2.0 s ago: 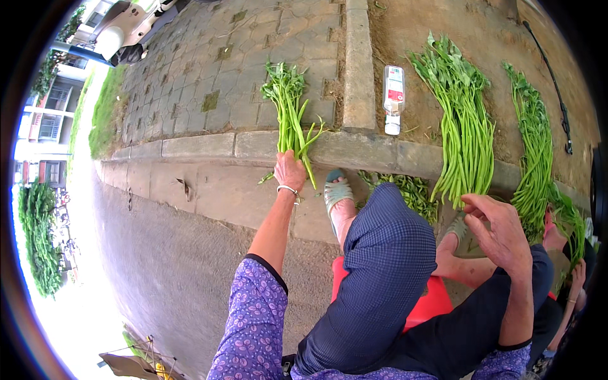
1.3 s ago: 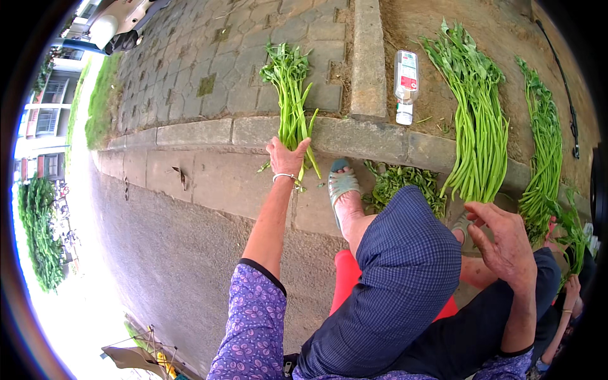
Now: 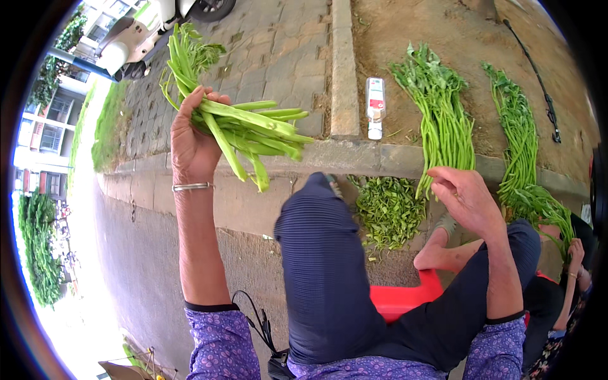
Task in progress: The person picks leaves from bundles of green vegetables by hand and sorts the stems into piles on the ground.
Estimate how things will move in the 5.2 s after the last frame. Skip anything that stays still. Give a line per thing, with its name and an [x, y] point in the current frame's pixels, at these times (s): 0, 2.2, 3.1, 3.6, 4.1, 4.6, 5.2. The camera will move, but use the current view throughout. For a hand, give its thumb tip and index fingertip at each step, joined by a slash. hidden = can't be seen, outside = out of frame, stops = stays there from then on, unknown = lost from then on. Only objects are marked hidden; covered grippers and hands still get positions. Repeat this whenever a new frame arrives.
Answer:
small bunch of water spinach: [214, 112] [406, 204] [392, 202] [413, 194] [434, 190] [430, 190] [442, 212]
left hand: [197, 91]/[204, 90] [427, 216]/[431, 216] [399, 183]/[415, 184] [427, 224]/[428, 220] [433, 245]/[430, 237] [425, 243]/[421, 238] [416, 262]/[417, 247]
right hand: [438, 186]/[434, 174] [408, 254]/[401, 233] [439, 225]/[425, 219] [434, 218]/[424, 211] [433, 227]/[422, 211] [482, 204]/[473, 195] [521, 191]/[517, 185]

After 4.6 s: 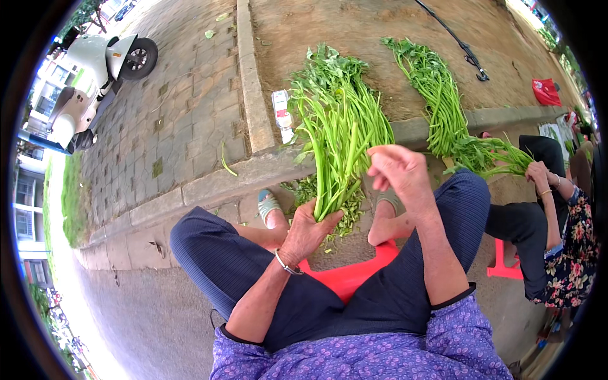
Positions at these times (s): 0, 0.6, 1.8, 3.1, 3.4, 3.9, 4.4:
small bunch of water spinach: [333, 166] [355, 182] [353, 187] [337, 189] [333, 190] [315, 185] [308, 181]
left hand: [343, 213]/[340, 211] [346, 233]/[343, 221] [339, 236]/[337, 223] [331, 239]/[330, 234] [328, 236]/[324, 237] [323, 219]/[318, 225] [317, 212]/[317, 207]
right hand: [376, 158]/[369, 154] [419, 131]/[413, 128] [406, 146]/[407, 143] [383, 148]/[380, 138] [382, 151]/[382, 146] [384, 165]/[383, 169] [373, 188]/[372, 192]

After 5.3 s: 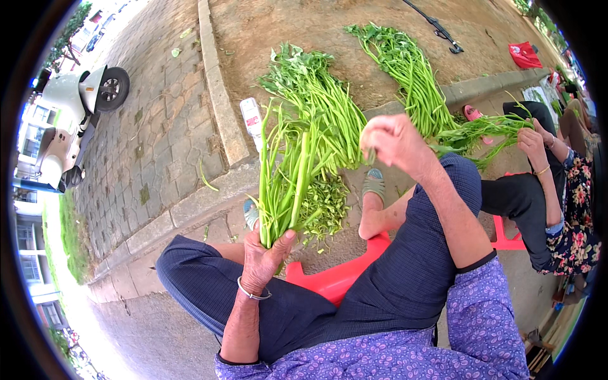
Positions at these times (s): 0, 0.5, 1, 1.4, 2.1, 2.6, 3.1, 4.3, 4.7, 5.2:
small bunch of water spinach: [283, 190] [303, 190] [305, 190] [303, 191] [292, 187] [269, 196] [277, 200] [253, 201] stops
left hand: [294, 232]/[291, 225] [298, 239]/[297, 232] [299, 241]/[298, 231] [300, 240]/[297, 232] [296, 236]/[294, 228] [289, 211]/[290, 204] [296, 217]/[298, 214] [259, 233]/[272, 232] stops
right hand: [364, 143]/[362, 156] [367, 126]/[360, 123] [358, 150]/[349, 139] [360, 156]/[357, 151] [369, 141]/[370, 143] [329, 178]/[324, 183] [313, 200]/[315, 202] [320, 167]/[309, 146] [327, 159]/[316, 166] [325, 177]/[316, 177]

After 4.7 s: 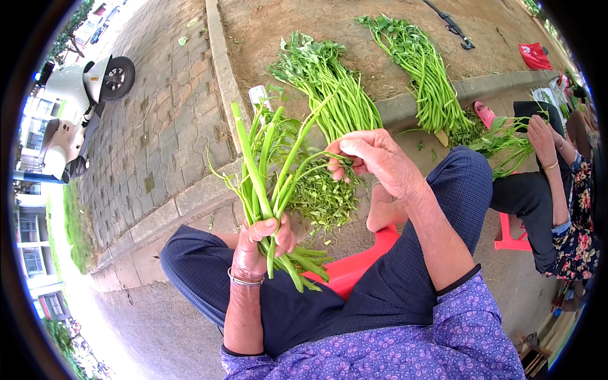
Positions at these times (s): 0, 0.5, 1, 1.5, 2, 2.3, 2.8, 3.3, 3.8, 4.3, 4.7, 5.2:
small bunch of water spinach: [267, 190] [265, 191] [263, 191] [254, 191] [250, 190] [252, 190] [253, 193] [256, 193] [283, 198] [284, 201] [284, 202] [269, 200]
left hand: [271, 220]/[283, 218] [272, 219]/[283, 216] [270, 214]/[280, 210] [261, 213]/[273, 212] [259, 216]/[270, 216] [266, 226]/[272, 218] [270, 228]/[268, 216] [271, 230]/[272, 218] [292, 245]/[294, 229] [290, 250]/[297, 225] [290, 251]/[294, 220] [269, 246]/[285, 245]
right hand: [343, 147]/[331, 154] [340, 165]/[331, 165] [336, 169]/[330, 181] [344, 170]/[342, 173] [351, 164]/[354, 165] [355, 161]/[358, 164] [355, 159]/[357, 159] [351, 164]/[353, 170] [314, 193]/[305, 179] [304, 209]/[305, 206] [309, 202]/[310, 200] [302, 212]/[303, 214]

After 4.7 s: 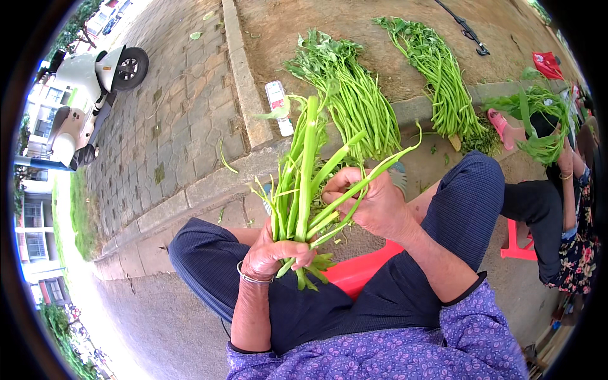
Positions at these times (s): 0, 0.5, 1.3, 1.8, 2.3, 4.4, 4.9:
small bunch of water spinach: [301, 198] [286, 195] [294, 193] [305, 195] [287, 192] [294, 196] [268, 190]
left hand: [306, 247]/[310, 217] [285, 242]/[300, 241] [293, 244]/[308, 231] [307, 248]/[321, 222] [288, 250]/[298, 229] [276, 256]/[299, 249] [259, 257]/[273, 262]
right hand: [326, 199]/[327, 197] [319, 208]/[320, 210] [312, 222]/[311, 211] [317, 209]/[318, 209] [349, 173]/[351, 172] [342, 152]/[346, 155] [383, 110]/[378, 123]

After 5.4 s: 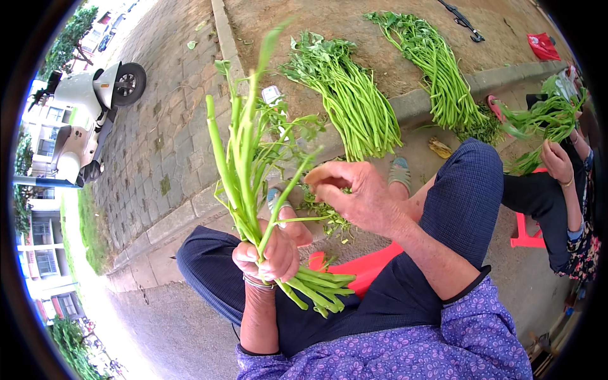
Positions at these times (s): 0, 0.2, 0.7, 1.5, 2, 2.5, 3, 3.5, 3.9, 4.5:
small bunch of water spinach: [247, 195] [262, 199] [263, 200] [256, 201] [246, 201] [262, 205] [264, 201] [253, 200] [238, 200] [236, 201]
left hand: [246, 254]/[261, 261] [257, 254]/[272, 261] [256, 258]/[272, 265] [255, 254]/[272, 261] [243, 263]/[260, 267] [257, 262]/[269, 270] [258, 253]/[271, 261] [251, 251]/[264, 252] [241, 248]/[251, 251] [241, 253]/[251, 254]
right hand: [318, 188]/[311, 183] [295, 204]/[288, 211] [298, 213]/[289, 214] [313, 185]/[313, 190] [329, 161]/[319, 156] [309, 164]/[305, 160] [318, 157]/[319, 165] [322, 179]/[322, 185] [330, 177]/[327, 180] [322, 176]/[323, 177]

